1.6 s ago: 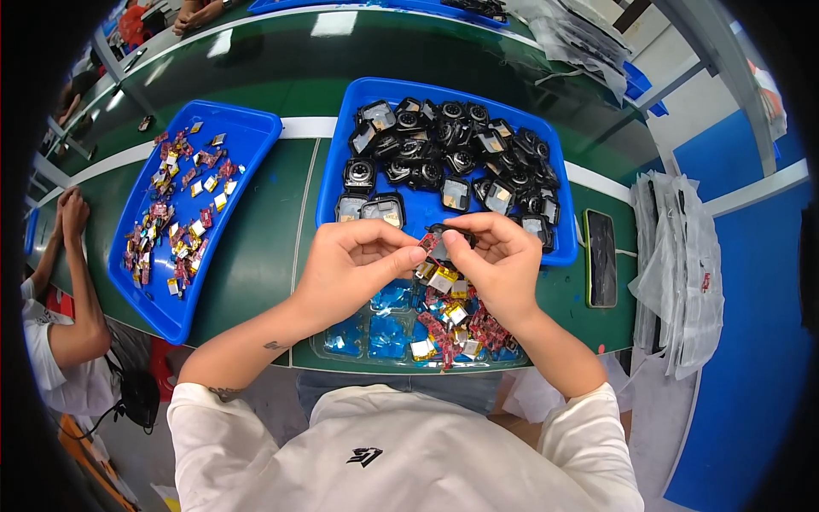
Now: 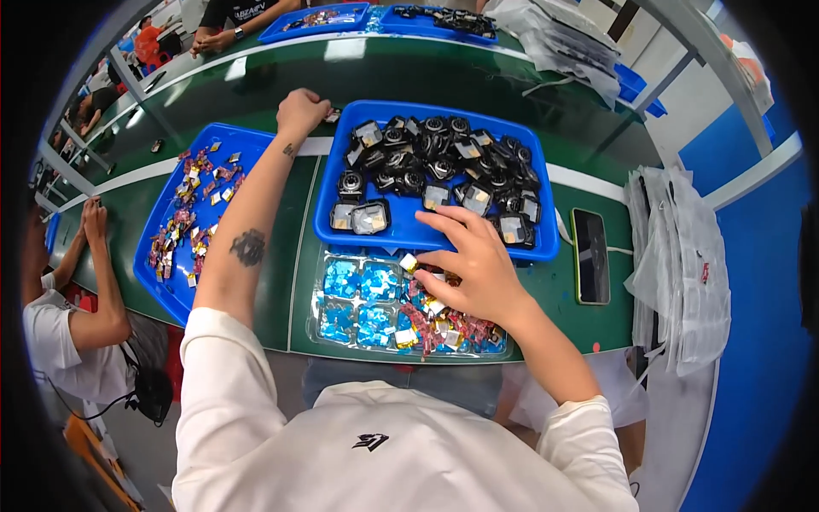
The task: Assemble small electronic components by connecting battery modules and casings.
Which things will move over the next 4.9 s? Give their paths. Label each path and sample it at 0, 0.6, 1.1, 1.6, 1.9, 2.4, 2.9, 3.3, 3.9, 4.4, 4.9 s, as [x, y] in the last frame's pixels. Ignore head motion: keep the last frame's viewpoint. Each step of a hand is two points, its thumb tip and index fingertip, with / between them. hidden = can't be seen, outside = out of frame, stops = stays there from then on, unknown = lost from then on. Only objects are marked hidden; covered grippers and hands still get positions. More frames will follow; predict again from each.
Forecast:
black plastic casing: [331, 115] [272, 127] stops
red circuit board with battery: [417, 270] [427, 263] [424, 261] [423, 258] [423, 256] [425, 276] [422, 271] [410, 276] [391, 265] [392, 263] [379, 247]
left hand: [324, 102]/[315, 101] [405, 261]/[409, 257] [415, 275]/[424, 259] [411, 272]/[415, 267] [408, 269]/[412, 263] [389, 297]/[412, 275] [410, 282]/[406, 276] [407, 293]/[403, 280] [414, 281]/[415, 280] [413, 283]/[417, 279] [398, 259]/[397, 261]
right hand: [425, 277]/[431, 263] [439, 284]/[444, 268] [441, 267]/[443, 253] [443, 266]/[445, 254] [441, 264]/[443, 256] [443, 281]/[435, 283] [434, 285]/[423, 276] [439, 285]/[432, 277] [435, 273]/[431, 259] [435, 275]/[434, 283] [441, 263]/[436, 243]

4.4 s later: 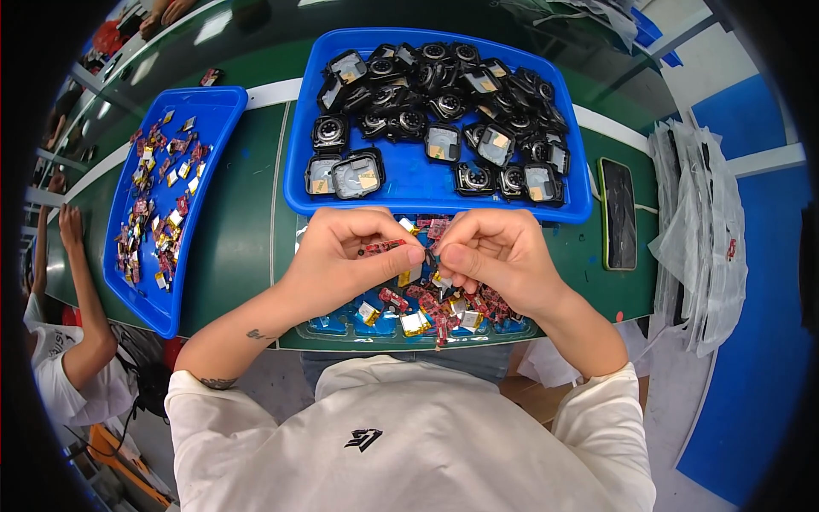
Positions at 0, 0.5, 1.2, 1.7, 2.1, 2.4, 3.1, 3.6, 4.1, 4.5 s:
red circuit board with battery: [388, 248] [367, 227] [363, 241] [369, 240] [385, 239] [407, 237] [421, 239] [296, 43] [251, 71] [251, 71]
black plastic casing: [495, 145] [495, 145] [424, 219] [423, 231] [424, 223] [439, 225] [434, 242] [294, 45] [251, 72] [251, 72]
red circuit board with battery: hidden hidden hidden hidden hidden hidden hidden [417, 233] [443, 217] [446, 211]
left hand: [415, 260]/[420, 254] [394, 235]/[393, 234] [398, 242]/[395, 242] [401, 236]/[396, 236] [404, 239]/[406, 231] [397, 245]/[397, 235] [413, 248]/[406, 241] [292, 33]/[278, 41] [378, 123]/[382, 108] [382, 198]/[381, 182]
right hand: [445, 251]/[443, 258] [448, 228]/[441, 203] [438, 231]/[433, 191] [426, 245]/[422, 210] [432, 234]/[429, 212] [442, 224]/[451, 208] [429, 247]/[447, 235] [440, 242]/[440, 234] [448, 232]/[452, 218] [451, 223]/[453, 212]

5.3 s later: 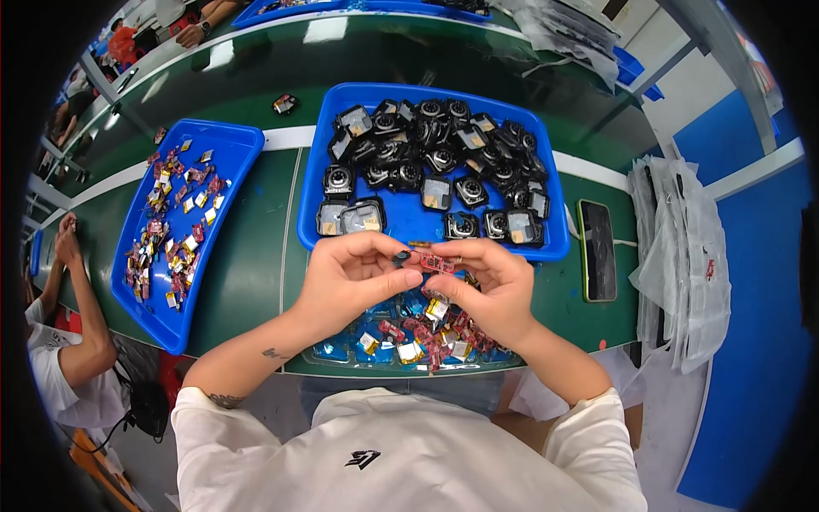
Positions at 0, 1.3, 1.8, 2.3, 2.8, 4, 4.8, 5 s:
red circuit board with battery: [433, 262] [442, 286] [434, 265] [438, 286] [440, 284] [344, 207] [376, 28] [348, 62]
left hand: [411, 280]/[410, 259] [428, 286]/[427, 282] [424, 273]/[420, 264] [430, 290]/[429, 277] [425, 281]/[430, 273] [352, 200]/[357, 199] [420, 8]/[417, 19] [384, 44]/[382, 51]
right hand: [431, 284]/[429, 245] [455, 279]/[462, 255] [447, 265]/[441, 248] [440, 275]/[438, 262] [450, 270]/[447, 277] [428, 295]/[404, 268] [360, 124]/[366, 100] [413, 79]/[414, 57]

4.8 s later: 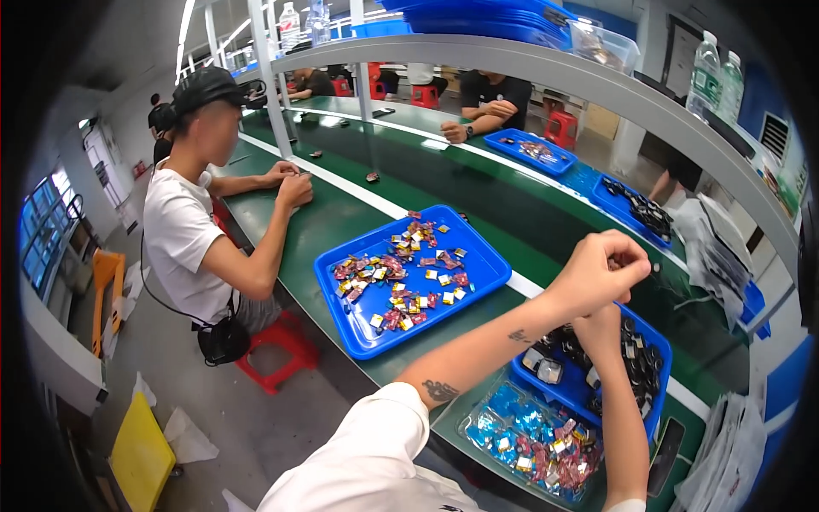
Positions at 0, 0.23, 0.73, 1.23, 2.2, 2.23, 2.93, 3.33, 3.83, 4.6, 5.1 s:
red circuit board with battery: [624, 264] [608, 274] [619, 302] [624, 306] [653, 313] [653, 313] [654, 314] [645, 310] [547, 242] [517, 245] [517, 245]
black plastic casing: hidden [628, 290] [649, 311] [639, 305] [667, 312] [667, 313] [659, 314] [647, 309] [546, 240] [516, 246] [516, 246]
left hand: [648, 266]/[642, 268] [625, 278]/[621, 278] [631, 306]/[626, 307] [626, 312]/[621, 308] [638, 318]/[635, 316] [639, 320]/[635, 319] [639, 314]/[633, 309] [631, 311]/[626, 307] [547, 238]/[535, 236] [460, 314]/[490, 282] [468, 413]/[477, 402]
right hand: [573, 302]/[582, 288] [622, 297]/[627, 282] [639, 316]/[643, 296] [635, 318]/[637, 306] [658, 313]/[668, 301] [658, 314]/[668, 302] [651, 319]/[660, 311] [645, 314]/[650, 309] [682, 309]/[684, 302] unknown

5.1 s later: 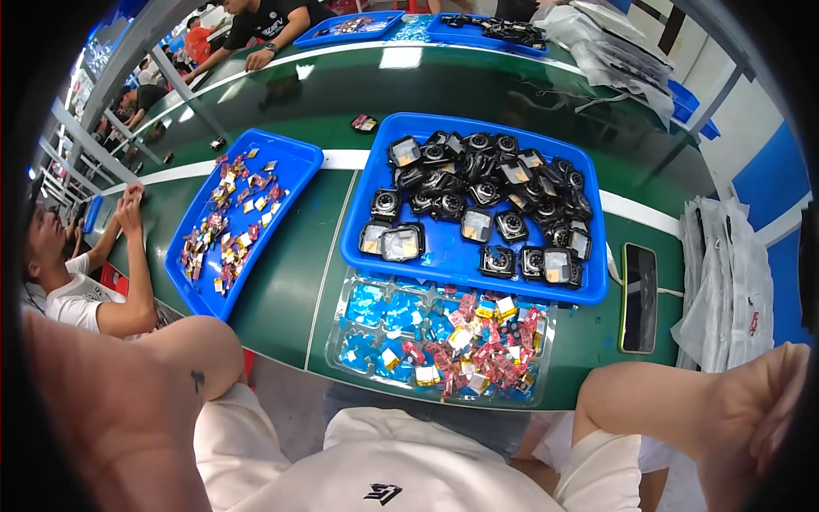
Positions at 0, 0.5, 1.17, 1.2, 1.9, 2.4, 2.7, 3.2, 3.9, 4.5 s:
red circuit board with battery: hidden hidden [433, 343] [436, 343] [506, 208] [494, 168] [501, 165] [489, 152] [436, 152] [406, 105]
left hand: [162, 381]/[135, 371] [402, 343]/[408, 333] [411, 349]/[414, 344] [418, 343]/[419, 337] [491, 202]/[486, 199] [466, 162]/[454, 161] [475, 176]/[462, 166] [475, 161]/[475, 134] [468, 167]/[467, 156] [427, 84]/[435, 81]

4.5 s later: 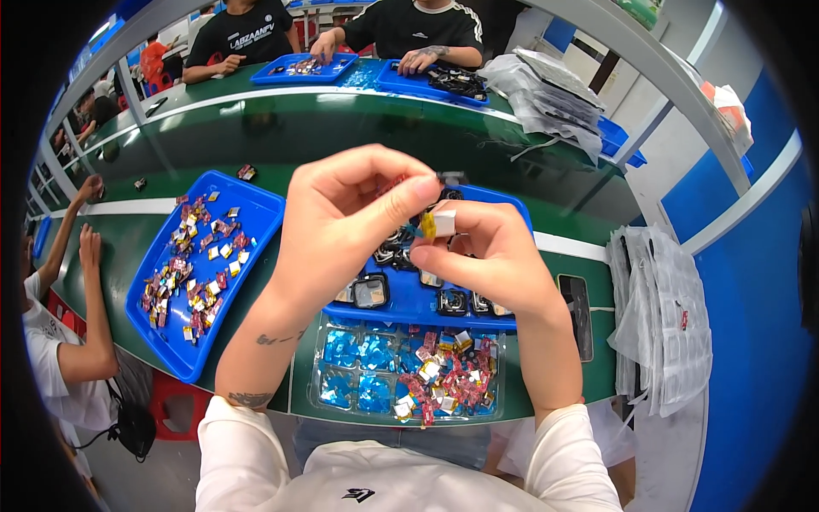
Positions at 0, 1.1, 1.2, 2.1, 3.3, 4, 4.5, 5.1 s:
red circuit board with battery: [409, 198] [374, 197] [383, 202] [399, 208] [470, 190] [336, 169] [381, 209] [381, 209]
black plastic casing: [370, 291] [439, 199] [438, 198] [439, 201] [476, 192] [333, 168] [378, 210] [378, 210]
left hand: [429, 184]/[432, 179] [419, 191]/[417, 194] [419, 198]/[414, 201] [424, 198]/[416, 198] [447, 195]/[430, 189] [334, 156]/[323, 165] [411, 311]/[398, 305] [423, 364]/[420, 351]
right hand: [416, 265]/[417, 245] [444, 191]/[438, 172] [448, 193]/[441, 166] [440, 206]/[432, 179] [468, 204]/[472, 177] [427, 314]/[418, 305] [497, 247]/[469, 254] [474, 253]/[450, 240]

